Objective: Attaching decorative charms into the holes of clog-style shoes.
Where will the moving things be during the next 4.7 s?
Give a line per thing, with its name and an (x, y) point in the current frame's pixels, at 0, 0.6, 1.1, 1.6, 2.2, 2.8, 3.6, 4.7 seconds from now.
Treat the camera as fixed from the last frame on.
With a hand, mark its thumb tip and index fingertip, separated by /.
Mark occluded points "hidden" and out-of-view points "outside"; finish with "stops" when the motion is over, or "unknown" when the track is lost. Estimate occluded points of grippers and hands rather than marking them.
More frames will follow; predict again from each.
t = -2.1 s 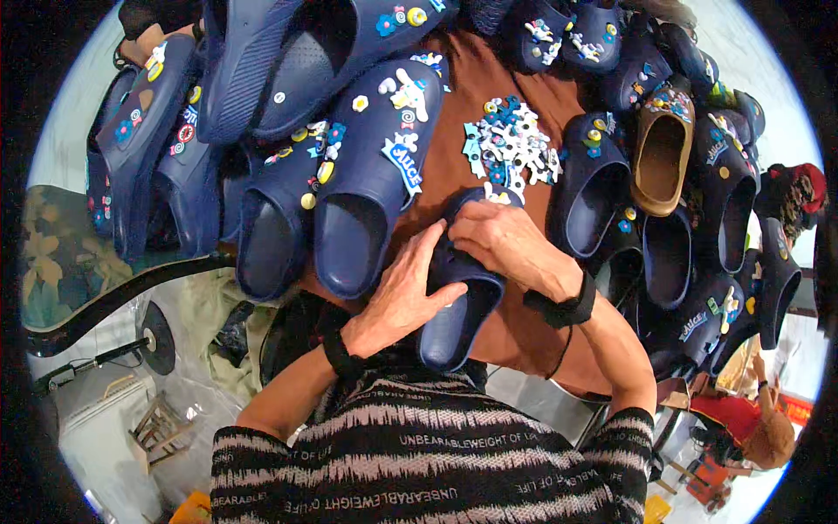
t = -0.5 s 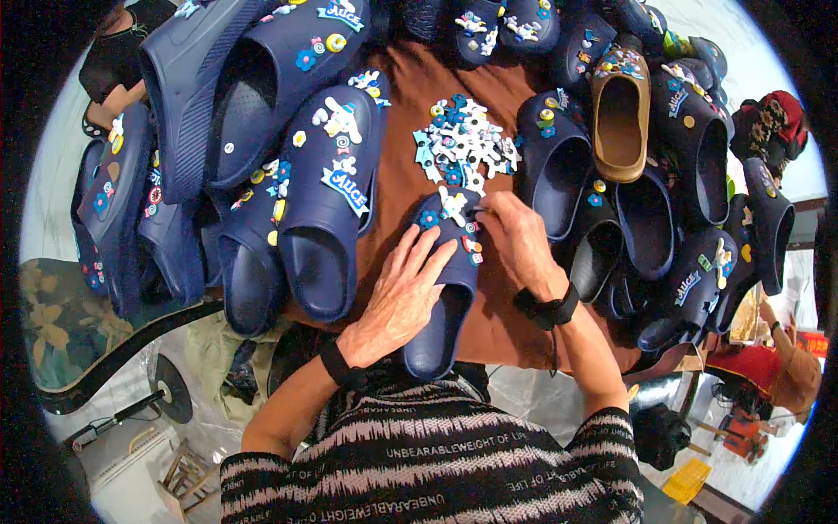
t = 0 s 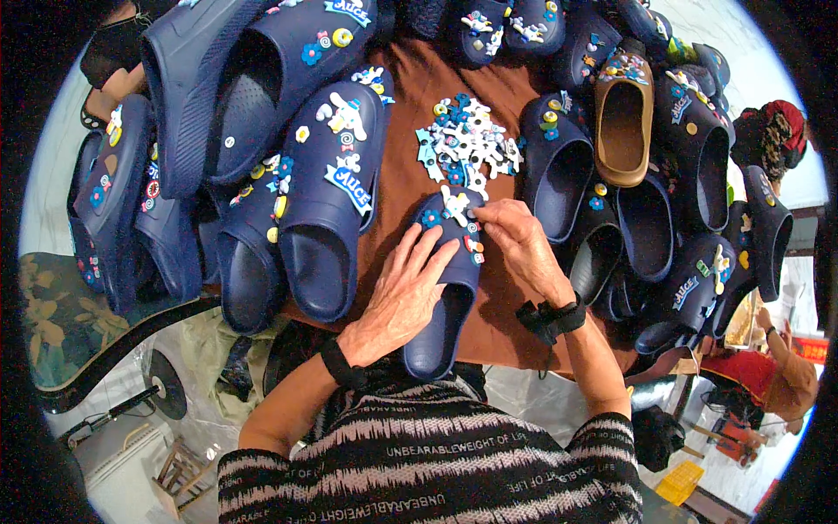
right hand: (485, 227)/(476, 215) (484, 231)/(474, 213) (479, 234)/(470, 213) (483, 227)/(477, 216) (476, 224)/(474, 217) (480, 239)/(473, 222) (475, 205)/(483, 199) (466, 142)/(466, 139)

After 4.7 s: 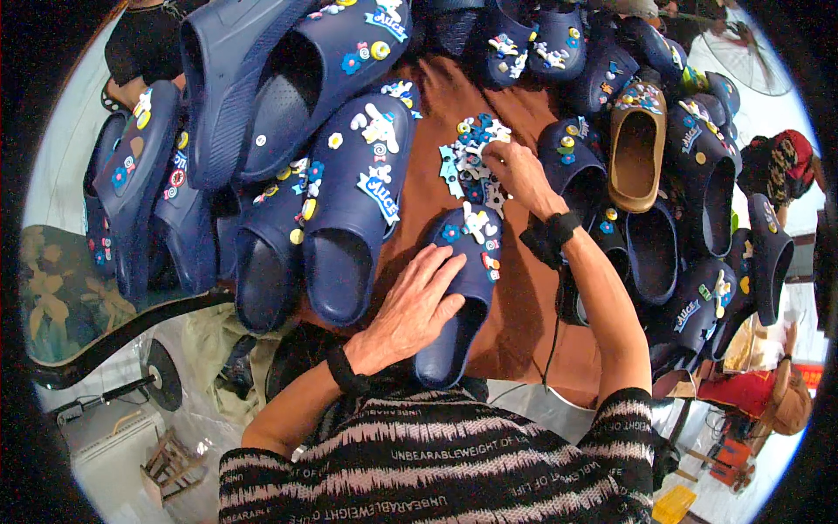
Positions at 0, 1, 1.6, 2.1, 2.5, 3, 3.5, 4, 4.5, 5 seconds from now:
pink candy charm: (486, 156) hidden hidden hidden (434, 252) stops
round yellow charm: hidden hidden hidden hidden hidden hidden hidden hidden (465, 120) (443, 252)
left hand: (457, 299)/(458, 257) (439, 296)/(423, 254) (444, 301)/(429, 269) (444, 300)/(429, 269) (442, 299)/(430, 259) (444, 302)/(441, 268) (442, 305)/(439, 265) (443, 302)/(433, 259) (445, 301)/(433, 258) (443, 303)/(433, 266)
right hand: (486, 160)/(486, 156) (436, 250)/(444, 238) (438, 248)/(444, 236) (437, 251)/(452, 234) (492, 186)/(498, 188) (504, 161)/(503, 157) (489, 157)/(487, 146) (471, 126)/(462, 120) (464, 135)/(467, 121) (443, 251)/(446, 241)

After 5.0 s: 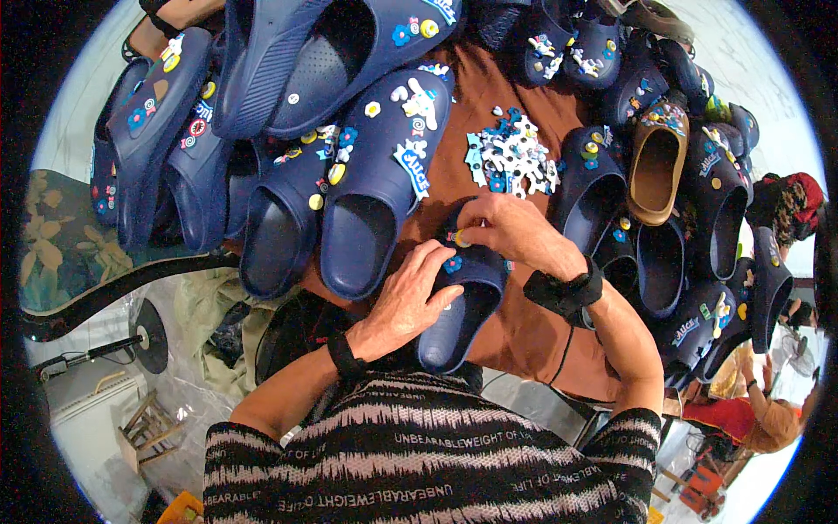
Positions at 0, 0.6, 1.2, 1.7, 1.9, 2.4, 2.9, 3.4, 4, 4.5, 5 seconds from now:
round yellow charm: (462, 238) (460, 242) (458, 245) (455, 247) (454, 247) (465, 240) (479, 235) (477, 233) hidden hidden hidden
left hand: (455, 290)/(450, 251) (455, 291)/(446, 258) (456, 287)/(450, 250) (452, 288)/(451, 253) (451, 288)/(451, 257) (453, 285)/(454, 256) (464, 238)/(453, 230) (456, 230)/(446, 226) (466, 285)/(454, 264) (455, 289)/(449, 272) (455, 289)/(449, 268)
right hand: (463, 238)/(466, 229) (454, 245)/(460, 240) (467, 242)/(462, 237) (462, 250)/(456, 242) (462, 248)/(458, 242) (469, 251)/(463, 237) (483, 241)/(484, 230) (482, 239)/(481, 228) (478, 251)/(478, 243) (475, 261)/(470, 254) (477, 252)/(476, 248)

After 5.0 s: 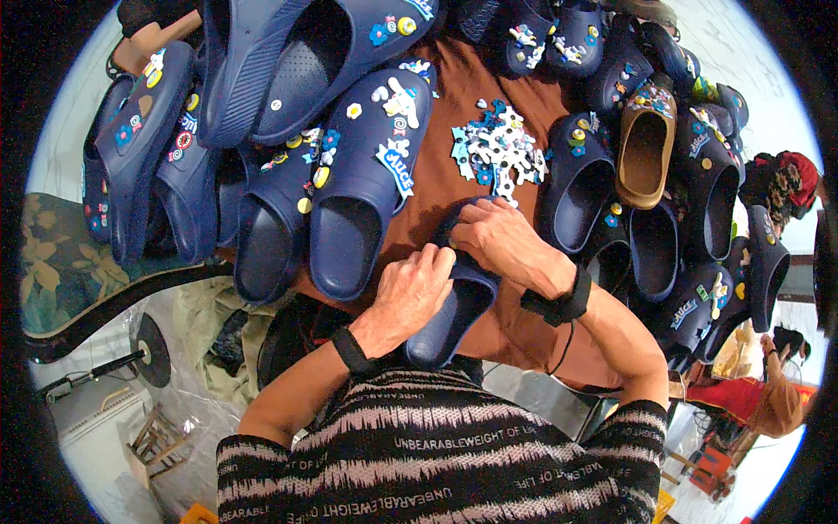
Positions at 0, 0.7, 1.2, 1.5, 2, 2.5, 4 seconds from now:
round yellow charm: hidden (480, 233) (466, 240) (465, 245) (465, 235) hidden (441, 236)
left hand: (448, 284)/(441, 264) (437, 273)/(450, 252) (433, 280)/(460, 246) (436, 278)/(460, 248) (436, 277)/(458, 243) (435, 277)/(458, 246) (432, 278)/(446, 248)
right hand: (468, 246)/(467, 242) (488, 236)/(490, 232) (477, 249)/(473, 241) (493, 262)/(472, 250) (474, 243)/(472, 233) (486, 255)/(473, 245) (485, 268)/(491, 243)

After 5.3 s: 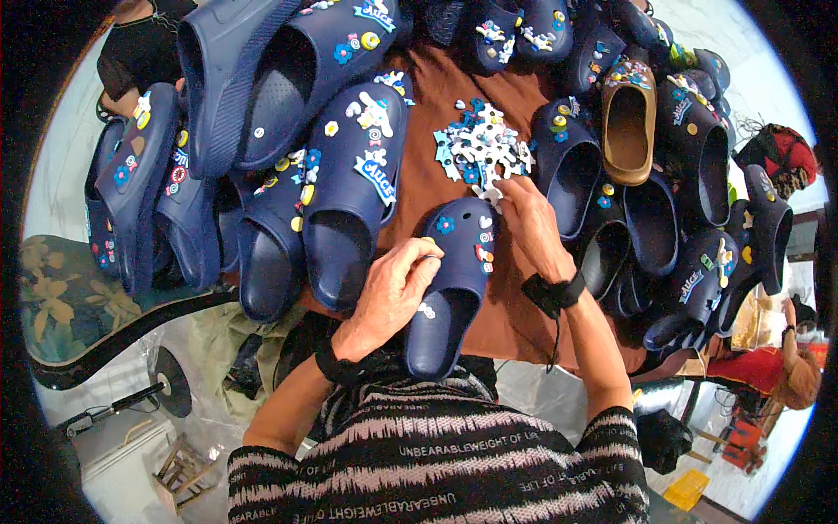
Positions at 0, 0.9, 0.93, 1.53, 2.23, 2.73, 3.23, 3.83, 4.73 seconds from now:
white bunny charm: (491, 191) (468, 217) (467, 217) (465, 220) (463, 221) (463, 216) (467, 191) (458, 220) (465, 218)
left hand: (435, 260)/(434, 253) (453, 264)/(451, 256) (453, 265)/(451, 257) (459, 271)/(454, 265) (461, 268)/(454, 266) (460, 264)/(454, 265) (448, 240)/(455, 231) (447, 249)/(454, 240) (441, 246)/(456, 225)
right hand: (502, 203)/(501, 193) (485, 223)/(482, 214) (484, 226)/(480, 217) (483, 221)/(476, 213) (485, 227)/(476, 222) (478, 219)/(477, 215) (481, 196)/(478, 189) (483, 231)/(471, 223) (479, 221)/(480, 214)

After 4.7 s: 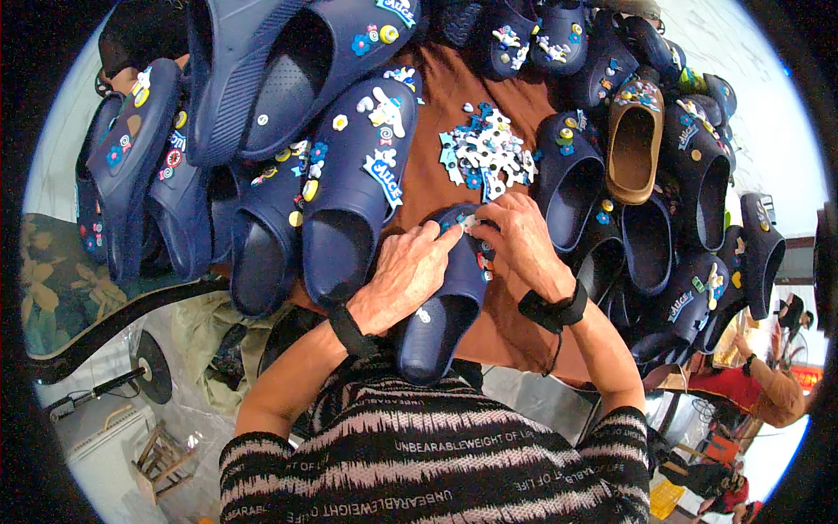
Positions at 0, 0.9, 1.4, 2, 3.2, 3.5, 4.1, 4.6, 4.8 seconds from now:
left hand: (440, 250)/(456, 230) (438, 241)/(446, 232) (445, 257)/(456, 243) (444, 247)/(456, 230) (444, 247)/(468, 225) (440, 244)/(469, 224) (429, 232)/(448, 199) (424, 231)/(439, 210) (430, 218)/(446, 197)
right hand: (480, 227)/(481, 220) (485, 211)/(489, 212) (476, 214)/(489, 215) (472, 219)/(476, 206) (483, 242)/(480, 224) (485, 243)/(481, 222) (483, 215)/(488, 210) (486, 212)/(494, 197) (479, 218)/(484, 202)

